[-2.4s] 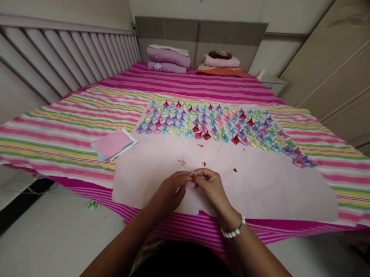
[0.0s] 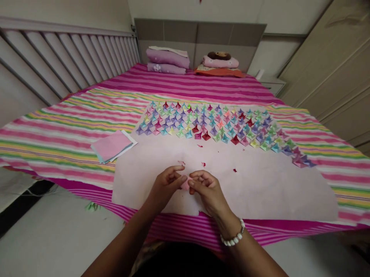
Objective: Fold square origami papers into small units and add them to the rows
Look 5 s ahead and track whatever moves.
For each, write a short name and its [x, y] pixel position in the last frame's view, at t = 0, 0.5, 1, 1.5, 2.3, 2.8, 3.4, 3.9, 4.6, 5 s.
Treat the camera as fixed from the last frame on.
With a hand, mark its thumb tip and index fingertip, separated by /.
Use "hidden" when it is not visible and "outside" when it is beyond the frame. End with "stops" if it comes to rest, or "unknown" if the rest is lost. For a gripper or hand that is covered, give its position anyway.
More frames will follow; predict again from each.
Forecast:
left hand: [186, 176]/[185, 173] [186, 182]/[181, 180] [187, 182]/[184, 184] [189, 184]/[185, 185] [188, 182]/[187, 184] [182, 175]/[183, 184] [189, 189]/[187, 193] [184, 177]/[187, 182] [184, 180]/[184, 179] [185, 180]/[186, 185]
right hand: [189, 181]/[191, 177] [188, 184]/[189, 177] [189, 183]/[190, 180] [190, 186]/[191, 185] [188, 181]/[189, 183] [190, 178]/[189, 184] [196, 183]/[190, 170] [192, 181]/[193, 180] [189, 183]/[189, 178] [190, 185]/[191, 183]

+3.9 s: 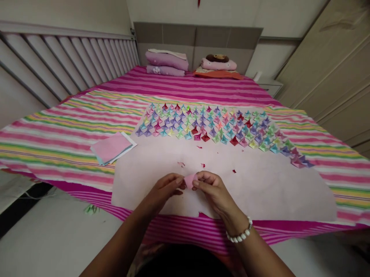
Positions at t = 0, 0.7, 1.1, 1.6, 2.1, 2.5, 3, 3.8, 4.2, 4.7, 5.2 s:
small pink origami unit: [190, 181] [187, 183] [187, 186] [187, 183] [186, 183] [186, 182] [185, 182] [187, 168] [185, 168] stops
left hand: [184, 179]/[187, 184] [184, 181]/[184, 180] [185, 182]/[186, 186] [189, 185]/[184, 183] [190, 183]/[188, 187] [184, 176]/[184, 185] [183, 173]/[183, 185] [184, 168]/[187, 169] [184, 166]/[185, 168] [182, 166]/[182, 167] [179, 170]/[184, 168]
right hand: [192, 182]/[194, 181] [189, 184]/[190, 180] [190, 186]/[192, 184] [188, 186]/[189, 181] [188, 183]/[190, 184] [190, 179]/[189, 182] [189, 175]/[188, 178] [191, 166]/[191, 162] [188, 165]/[186, 168] [189, 168]/[187, 170] [190, 171]/[186, 171]

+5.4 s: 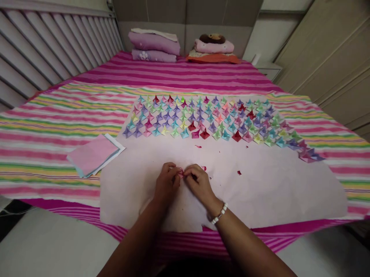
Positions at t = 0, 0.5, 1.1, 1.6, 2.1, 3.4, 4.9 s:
small pink origami unit: [182, 173] [184, 172] [233, 155] [290, 152] [288, 150] hidden hidden
pink square paper sheet: [94, 154] [94, 154] hidden hidden hidden [92, 152] [55, 136]
left hand: [177, 174]/[182, 171] [177, 171]/[179, 168] [178, 168]/[174, 162] unknown
right hand: [190, 176]/[184, 176] [189, 177]/[183, 175] [243, 164]/[237, 160] [301, 157]/[295, 156] [298, 155]/[292, 154] [187, 177]/[186, 173] [188, 175]/[187, 172]

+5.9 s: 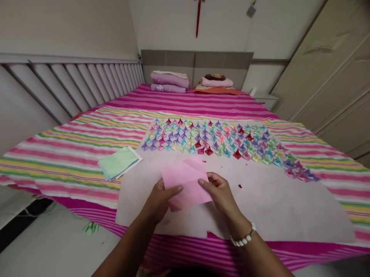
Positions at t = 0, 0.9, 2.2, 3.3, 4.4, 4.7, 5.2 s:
pink square paper sheet: [186, 183] [188, 181] [177, 191] [184, 198] [180, 205] [181, 213] [186, 181]
left hand: [182, 184]/[181, 175] [187, 181]/[185, 177] [181, 180]/[183, 178] [182, 187]/[183, 185] [181, 184]/[177, 184] [191, 193]/[191, 180] [171, 186]/[161, 174]
right hand: [199, 180]/[199, 177] [193, 187]/[192, 182] [200, 200]/[197, 186] [197, 189]/[197, 183] [197, 187]/[198, 189] [188, 199]/[193, 201] [204, 181]/[207, 184]

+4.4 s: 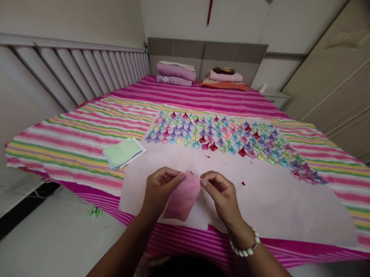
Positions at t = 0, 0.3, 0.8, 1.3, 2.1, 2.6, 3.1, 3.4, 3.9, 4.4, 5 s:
pink square paper sheet: [183, 196] [184, 204] [190, 173] [191, 180] [188, 183] [191, 193] [190, 186] [190, 188] [190, 189] [191, 197] [201, 215]
left hand: [186, 176]/[181, 176] [196, 186]/[196, 173] [175, 178]/[166, 166] [176, 173]/[177, 173] [176, 174]/[171, 179] [187, 182]/[183, 171] [193, 185]/[197, 185] [186, 173]/[192, 181] [178, 164]/[182, 179] [188, 178]/[177, 195] [199, 202]/[178, 208]
right hand: [201, 180]/[202, 182] [192, 191]/[197, 194] [209, 175]/[211, 178] [208, 180]/[211, 183] [206, 181]/[209, 183] [196, 187]/[197, 190] [199, 182]/[199, 186] [197, 184]/[198, 187] [196, 183]/[198, 189] [195, 186]/[195, 179] [195, 184]/[199, 187]

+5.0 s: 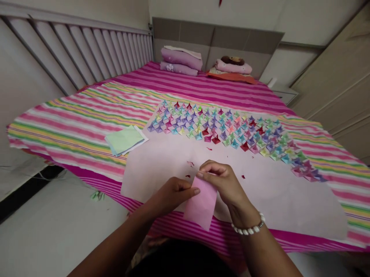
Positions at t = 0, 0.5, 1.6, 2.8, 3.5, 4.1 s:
pink square paper sheet: [201, 202] [204, 196] [200, 190] [195, 188] [191, 181] [190, 186]
left hand: [200, 190]/[179, 194] [197, 202]/[178, 211] [196, 184]/[191, 197] [187, 175]/[184, 168] [183, 169]/[183, 169] [186, 172]/[183, 171]
right hand: [197, 173]/[201, 176] [203, 166]/[207, 169] [200, 173]/[201, 171] [195, 183]/[199, 190] [197, 180]/[198, 178] [191, 179]/[193, 182]

